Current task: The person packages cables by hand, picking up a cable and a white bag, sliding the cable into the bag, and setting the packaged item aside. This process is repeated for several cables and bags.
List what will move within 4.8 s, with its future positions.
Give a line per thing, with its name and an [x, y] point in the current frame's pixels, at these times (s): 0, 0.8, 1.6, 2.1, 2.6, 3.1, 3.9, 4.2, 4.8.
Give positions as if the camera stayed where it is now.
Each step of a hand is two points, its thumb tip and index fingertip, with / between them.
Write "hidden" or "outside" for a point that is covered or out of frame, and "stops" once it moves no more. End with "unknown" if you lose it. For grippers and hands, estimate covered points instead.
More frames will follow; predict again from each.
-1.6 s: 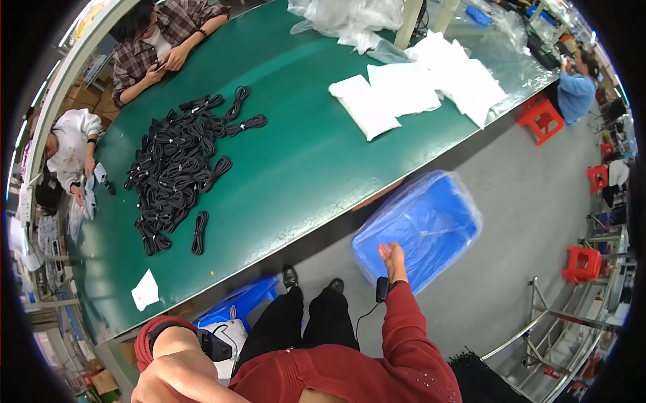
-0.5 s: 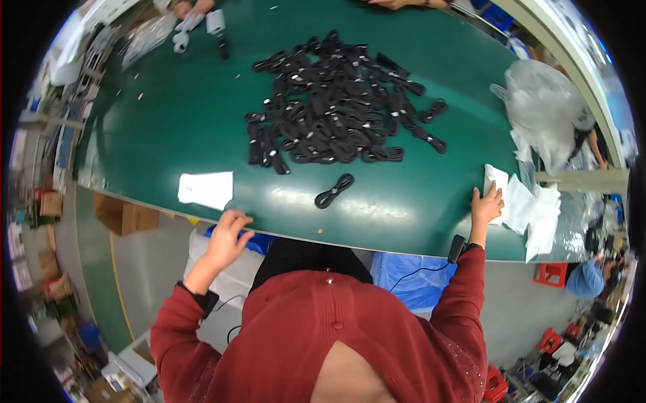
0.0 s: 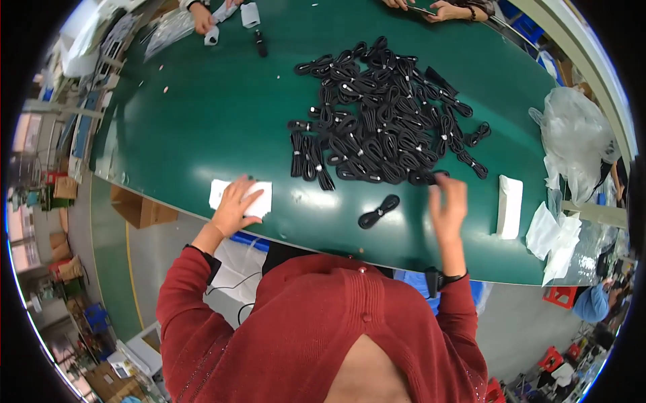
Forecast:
coiled black cable: [297, 154] [305, 165] [289, 203] [282, 205] [274, 186] [251, 155] hidden hidden hidden
small white bag: hidden hidden hidden [264, 179] [254, 180] [273, 167] [225, 86] stops
left hand: [257, 218]/[261, 189] [256, 203]/[259, 184] [269, 193]/[265, 190] [263, 191]/[261, 189] [264, 190]/[261, 185] [243, 155]/[242, 152] [233, 299]/[236, 294] [220, 297]/[220, 296] [191, 273]/[189, 268]
right hand: [434, 189]/[439, 176] [313, 185]/[322, 180] [302, 213]/[303, 205] [296, 210]/[295, 203] [289, 201]/[285, 190] [265, 168]/[262, 151] [363, 308]/[367, 307] [339, 342]/[343, 343] [291, 358]/[295, 362]

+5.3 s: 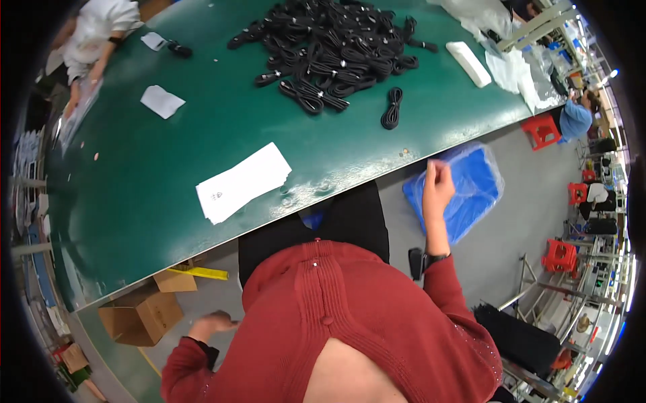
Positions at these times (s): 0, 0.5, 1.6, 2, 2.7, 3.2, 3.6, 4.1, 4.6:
coiled black cable: [392, 108] [407, 102] [300, 161] hidden hidden hidden hidden hidden hidden
coiled black cable: [301, 97] [301, 97] [301, 97] [301, 97] [311, 105] [308, 153] [308, 169] [279, 151] hidden
coiled black cable: [323, 96] [323, 96] [323, 96] [323, 96] [323, 96] [323, 96] [323, 96] [323, 96] [336, 105]
small white bag: hidden hidden [248, 156] [261, 130] [192, 80] stops
small white bag: hidden hidden hidden hidden hidden hidden [253, 168] [273, 165] [176, 102]
left hand: [240, 320]/[228, 318] [270, 173]/[266, 168] [275, 165]/[270, 163] [239, 117]/[234, 116] [273, 174]/[268, 164] [278, 174]/[274, 172] [279, 173]/[275, 170] [260, 142]/[258, 141] [228, 129]/[221, 120]
right hand: [426, 165]/[428, 167] [399, 102]/[414, 96] [299, 165]/[293, 151] [290, 129]/[283, 118] [319, 113]/[318, 102] [314, 161]/[310, 146] [311, 173]/[304, 160] [288, 161]/[282, 140] [343, 111]/[342, 101]

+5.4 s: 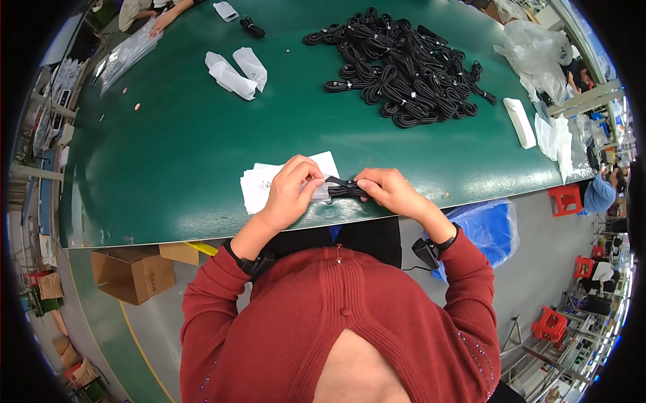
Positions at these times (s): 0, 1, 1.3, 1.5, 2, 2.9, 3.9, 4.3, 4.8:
coiled black cable: [252, 27] [252, 27] [252, 27] [256, 30] [355, 113] [365, 174] hidden hidden hidden
coiled black cable: hidden hidden hidden hidden hidden [418, 121] [418, 121] [407, 112] [369, 151]
small white bag: [293, 181] [244, 72] [244, 72] [244, 72] [244, 72] [244, 72] [244, 72] hidden hidden
small white bag: hidden hidden hidden hidden hidden [292, 177] [299, 150] [275, 72] [275, 72]
left hand: [319, 180]/[316, 178] [237, 137]/[227, 117] [262, 203]/[250, 175] [262, 202]/[250, 175] [260, 198]/[249, 174] [320, 181]/[316, 178] [293, 134]/[293, 132] [286, 126]/[281, 114] [323, 185]/[321, 179]
right hand: [358, 192]/[357, 184] [305, 70]/[297, 58] [279, 44]/[267, 34] [275, 48]/[266, 39] [360, 110]/[353, 99] [375, 179]/[371, 167] [349, 151]/[347, 131] [407, 113]/[410, 101] [377, 160]/[365, 137]

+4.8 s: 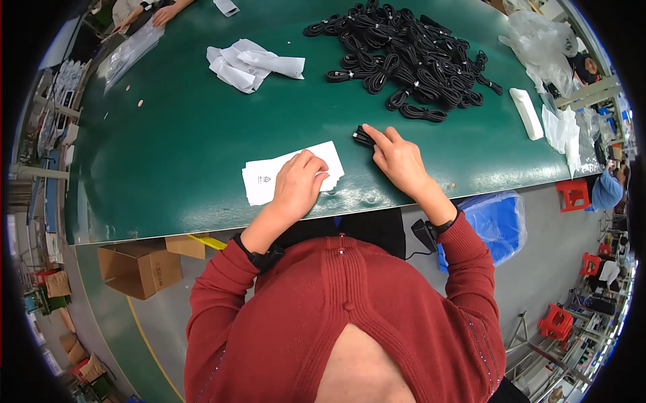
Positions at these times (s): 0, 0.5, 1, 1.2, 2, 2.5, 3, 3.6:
coiled black cable: [371, 140] [344, 170] [350, 183] [352, 177] [344, 168] [326, 172] [333, 158] hidden
small white bag: hidden [291, 171] [287, 166] [291, 169] [297, 143] [287, 158] [306, 162] [256, 89]
left hand: [325, 175]/[323, 169] [317, 168]/[313, 166] [314, 169]/[313, 167] [317, 173]/[316, 171] [319, 166]/[316, 163] [312, 165]/[307, 162] [314, 158]/[309, 159] [294, 99]/[296, 77]
right hand: [380, 150]/[367, 126] [363, 178]/[341, 162] [358, 184]/[339, 171] [356, 174]/[341, 166] [343, 176]/[341, 157] [342, 185]/[333, 175] [332, 175]/[327, 156] [364, 148]/[356, 134]

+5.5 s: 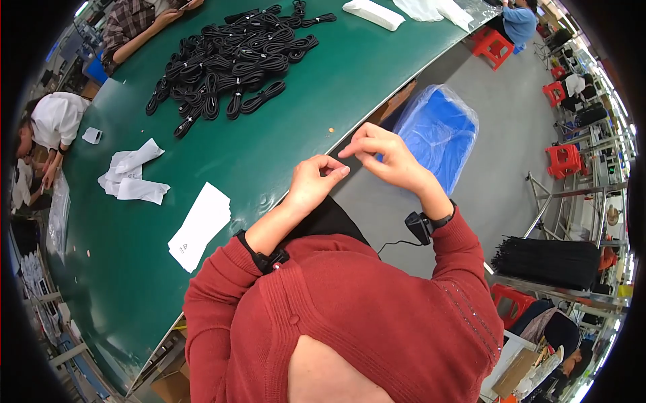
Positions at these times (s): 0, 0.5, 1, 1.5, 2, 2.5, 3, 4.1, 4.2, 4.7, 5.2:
coiled black cable: [263, 98] [265, 99] [248, 158] [233, 199] [219, 197] hidden hidden hidden hidden hidden hidden
coiled black cable: hidden hidden hidden hidden hidden hidden [241, 160] [172, 181] [141, 176] hidden hidden
coiled black cable: hidden hidden hidden hidden hidden hidden [224, 123] [224, 123] [232, 125] [249, 127] [249, 135]
small white bag: hidden hidden hidden [201, 226] [193, 223] [137, 182] [136, 173] [136, 173] [136, 173] [136, 173] hidden
small white bag: hidden hidden hidden hidden hidden hidden hidden [151, 204] [131, 198] [133, 192] [128, 178]
left hand: [346, 171]/[341, 176] [257, 198]/[265, 208] [225, 205]/[221, 203] [217, 207]/[214, 208] [207, 199]/[203, 201] [122, 180]/[124, 176] [226, 209]/[221, 208] [160, 196]/[165, 196] [135, 192]/[141, 189] [110, 193]/[115, 187] [178, 178]/[168, 156]
right hand: [361, 156]/[354, 153] [284, 98]/[280, 90] [265, 157]/[256, 147] [255, 191]/[236, 184] [233, 201]/[212, 191] [239, 106]/[237, 92] [252, 165]/[242, 149] [230, 156]/[215, 139] [244, 125]/[231, 109] [267, 133]/[253, 121] [271, 136]/[255, 122]

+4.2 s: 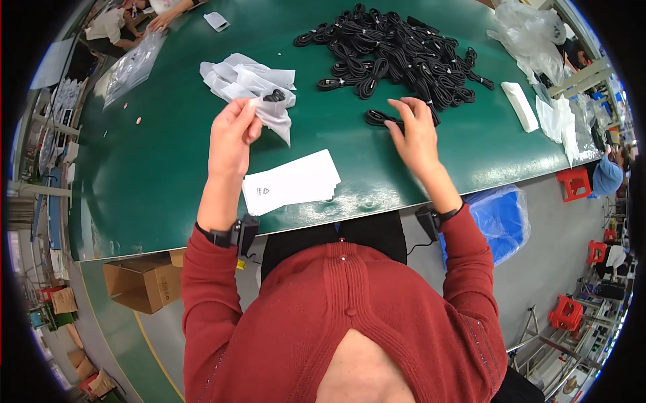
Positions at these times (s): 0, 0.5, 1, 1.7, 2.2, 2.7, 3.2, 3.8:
coiled black cable: [387, 120] [389, 130] [386, 136] [384, 138] [371, 155] [347, 182] [343, 187] hidden
small white bag: [273, 115] [249, 104] [249, 87] [217, 40] [213, 53] stops
small white bag: hidden hidden hidden hidden hidden [292, 181] [295, 175] [297, 132]
left hand: [257, 107]/[263, 108] [216, 85]/[222, 84] [285, 120]/[289, 94] [248, 87]/[248, 61] [324, 190]/[324, 180] [318, 182]/[317, 179] [324, 184]/[321, 181] [275, 108]/[282, 108]
right hand: [389, 126]/[391, 105] [396, 144]/[393, 126] [397, 149]/[395, 129] [393, 156]/[392, 132] [376, 164]/[375, 141] [363, 189]/[349, 172] [350, 191]/[340, 178] [373, 130]/[375, 108]

